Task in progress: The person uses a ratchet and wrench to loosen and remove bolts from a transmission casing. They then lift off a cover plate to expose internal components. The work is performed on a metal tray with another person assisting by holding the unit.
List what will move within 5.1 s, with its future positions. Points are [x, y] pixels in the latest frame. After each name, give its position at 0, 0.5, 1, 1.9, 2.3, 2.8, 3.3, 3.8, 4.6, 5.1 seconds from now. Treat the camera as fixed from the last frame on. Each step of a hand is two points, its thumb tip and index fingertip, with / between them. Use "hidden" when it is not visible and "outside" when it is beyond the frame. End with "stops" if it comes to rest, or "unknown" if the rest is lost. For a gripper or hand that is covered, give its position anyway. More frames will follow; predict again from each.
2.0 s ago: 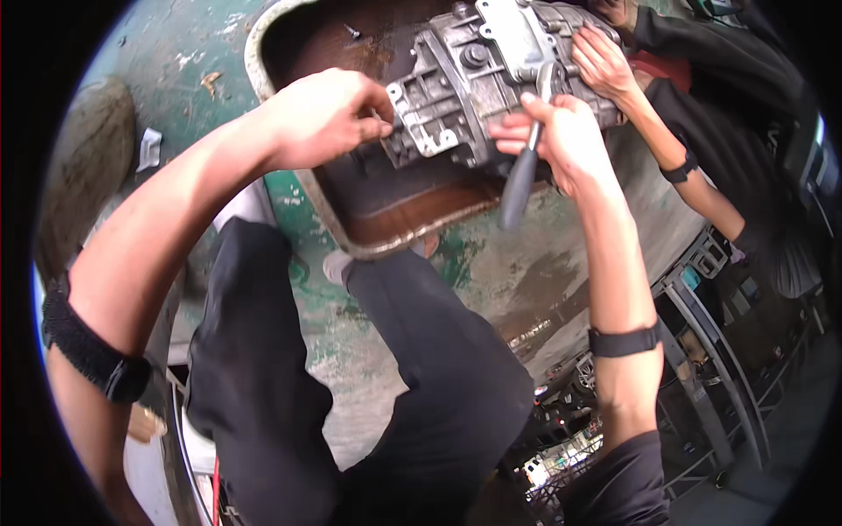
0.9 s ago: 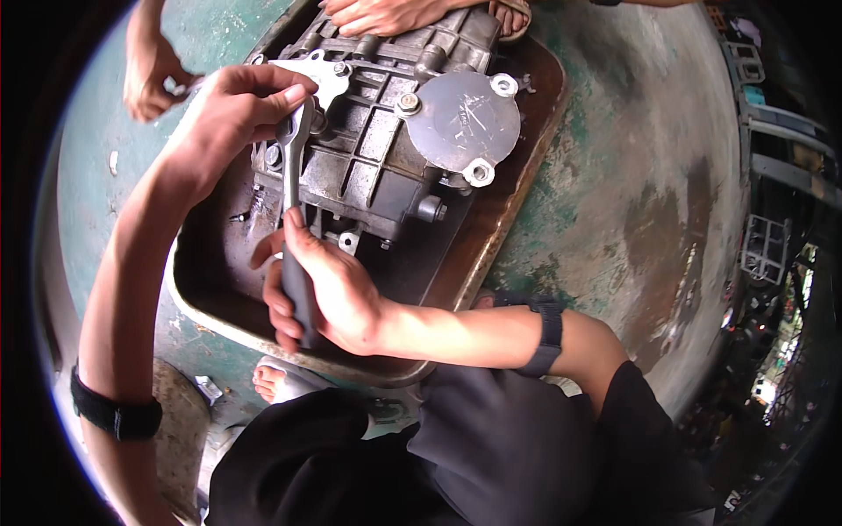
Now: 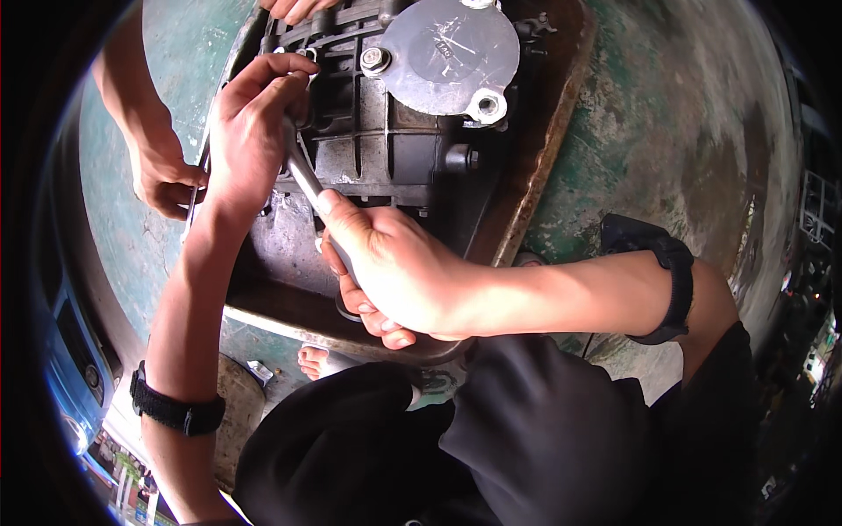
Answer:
ratchet with black handle: [320, 201] [333, 207] [337, 201] [362, 175] [326, 212] [334, 212] [373, 177] [328, 205] [299, 218] [360, 169]
left hand: [298, 72]/[316, 69] [363, 286]/[376, 267] [400, 316]/[413, 298] [386, 307]/[403, 295] [389, 303]/[400, 292] [387, 299]/[399, 292] [386, 299]/[400, 286] [381, 301]/[398, 285] [378, 298]/[391, 287] [381, 305]/[397, 292]
right hand: [325, 192]/[341, 270] [339, 185]/[344, 262] [344, 182]/[349, 259] [363, 153]/[390, 225] [336, 183]/[325, 254] [347, 179]/[341, 258] [373, 155]/[392, 226] [331, 181]/[347, 260] [274, 252]/[304, 268] [370, 215]/[382, 215]

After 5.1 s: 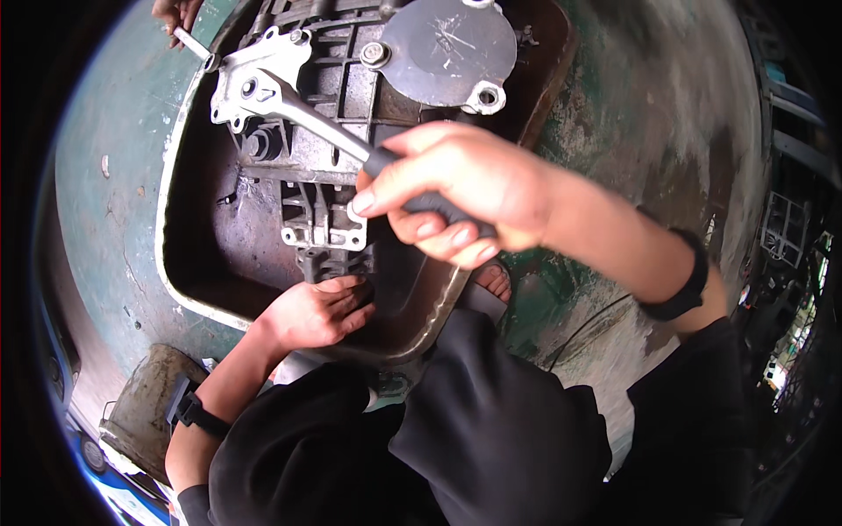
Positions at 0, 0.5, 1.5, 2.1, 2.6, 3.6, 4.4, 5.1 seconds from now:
ratchet with black handle: [355, 147] [264, 206] [326, 193] [370, 146] [288, 205] [367, 161] [307, 194] [303, 190]
left hand: [352, 322]/[371, 307] [252, 136]/[239, 88] [307, 104]/[287, 86] [301, 101]/[288, 77] [315, 101]/[283, 85] [312, 112]/[278, 79] [302, 115]/[297, 95] [311, 111]/[305, 96]
right hand: [364, 213]/[377, 214] [246, 269]/[251, 269] [324, 262]/[329, 246] [420, 231]/[402, 214] [270, 290]/[277, 267] [394, 240]/[371, 215] [297, 272]/[292, 256] [286, 245]/[290, 255]

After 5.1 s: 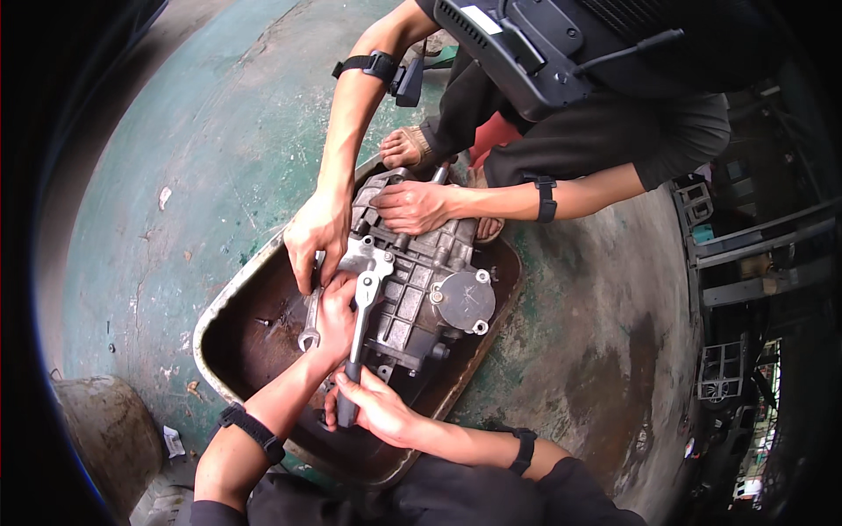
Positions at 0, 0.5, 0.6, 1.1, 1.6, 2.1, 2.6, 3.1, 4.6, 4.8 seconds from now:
ratchet with black handle: [358, 345] [380, 353] [391, 351] [379, 352] [350, 397] [278, 431] [276, 434] [277, 434] stops
silver combination wrench: [316, 302] [316, 302] [316, 302] [316, 302] [316, 302] [316, 302] [347, 254] [376, 236] [387, 286] [398, 274]
left hand: [371, 299]/[370, 288] [367, 298]/[369, 285] [369, 298]/[371, 284] [369, 299]/[371, 285] [374, 353]/[361, 327] [287, 387]/[269, 374] [287, 387]/[270, 375] [292, 391]/[274, 379] stops
right hand: [343, 372]/[337, 380] [368, 385]/[368, 385] [386, 385]/[385, 383] [371, 391]/[369, 386] [357, 443]/[366, 436] [282, 260]/[277, 263] [408, 315]/[389, 313] [368, 245]/[368, 227] [332, 251]/[349, 266] [341, 239]/[351, 221]

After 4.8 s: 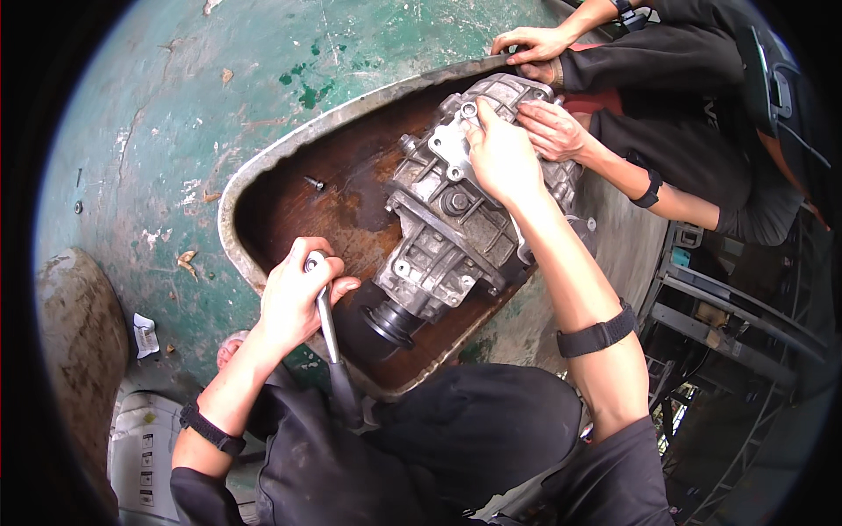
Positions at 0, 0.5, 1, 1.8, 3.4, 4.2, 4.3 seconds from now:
silver combination wrench: [500, 184] [502, 165] [484, 202] [524, 144] [520, 157] [479, 189] [468, 193]
right hand: [468, 125]/[479, 109] [475, 124]/[484, 104] [461, 139]/[478, 104] [499, 141]/[482, 101] [500, 142]/[475, 102] [450, 138]/[462, 136] [444, 146]/[448, 145]

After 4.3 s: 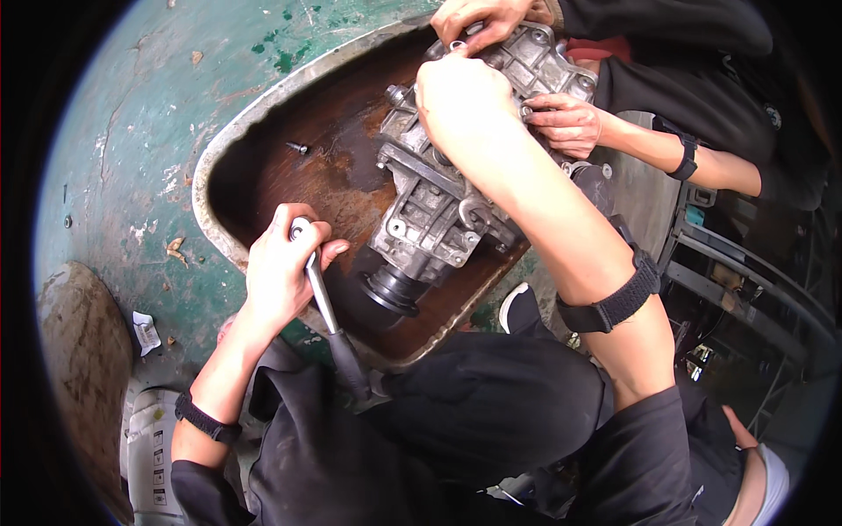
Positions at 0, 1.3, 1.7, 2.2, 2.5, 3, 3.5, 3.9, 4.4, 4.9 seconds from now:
ratchet with black handle: [326, 313] [324, 310] [453, 254] [453, 213] [426, 187] [418, 188] [405, 172] [411, 172] [473, 213] [444, 202]
silver combination wrench: [467, 142] [563, 62] hidden hidden hidden hidden [472, 86] stops
left hand: [342, 250]/[325, 233] [330, 242]/[314, 231] [426, 172]/[433, 135] [487, 127]/[500, 107] [483, 125]/[503, 111] [444, 116]/[458, 103] [460, 116]/[488, 89] [467, 119]/[494, 101] [461, 133]/[480, 91] [466, 132]/[484, 88]
right hand: [434, 91]/[439, 91] [563, 54]/[582, 12] [450, 282]/[436, 284] [441, 247]/[435, 230] [399, 206]/[393, 198] [409, 219]/[402, 211] [374, 174]/[362, 177] [386, 176]/[354, 187] [482, 231]/[476, 262] [445, 216]/[434, 240]

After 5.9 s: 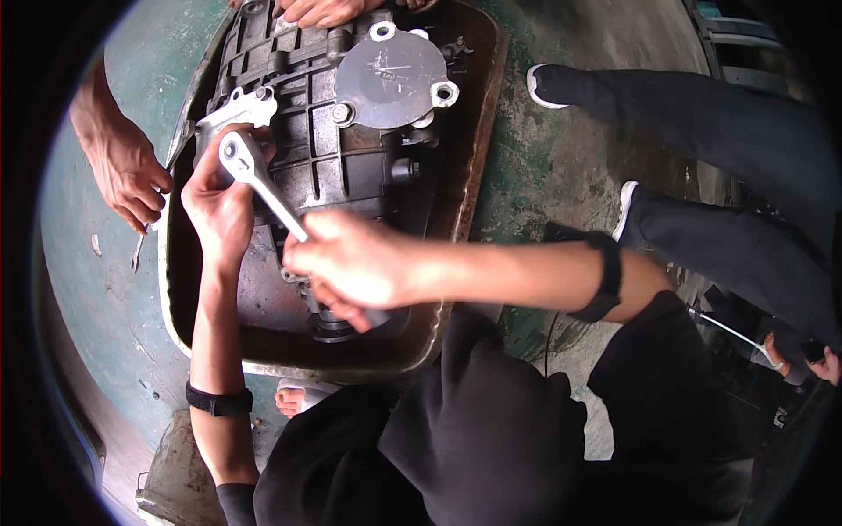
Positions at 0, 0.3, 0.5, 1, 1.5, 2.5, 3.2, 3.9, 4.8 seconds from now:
ratchet with black handle: [297, 230] [277, 245] [392, 174] [259, 260] [241, 252] [301, 227] [302, 223] [255, 261] [272, 250]
left hand: [258, 157]/[244, 126] [247, 158]/[233, 126] [285, 163]/[277, 123] [232, 173]/[212, 137] [234, 162]/[236, 127] [268, 141]/[257, 150] [264, 135]/[251, 143] [267, 126]/[251, 139] [268, 125]/[261, 138]
right hand: [284, 253]/[294, 266] [269, 262]/[283, 276] [387, 209]/[399, 217] [260, 284]/[269, 269] [230, 282]/[243, 270] [298, 253]/[321, 277] [303, 256]/[332, 278] [249, 290]/[272, 309] [262, 282]/[282, 294]

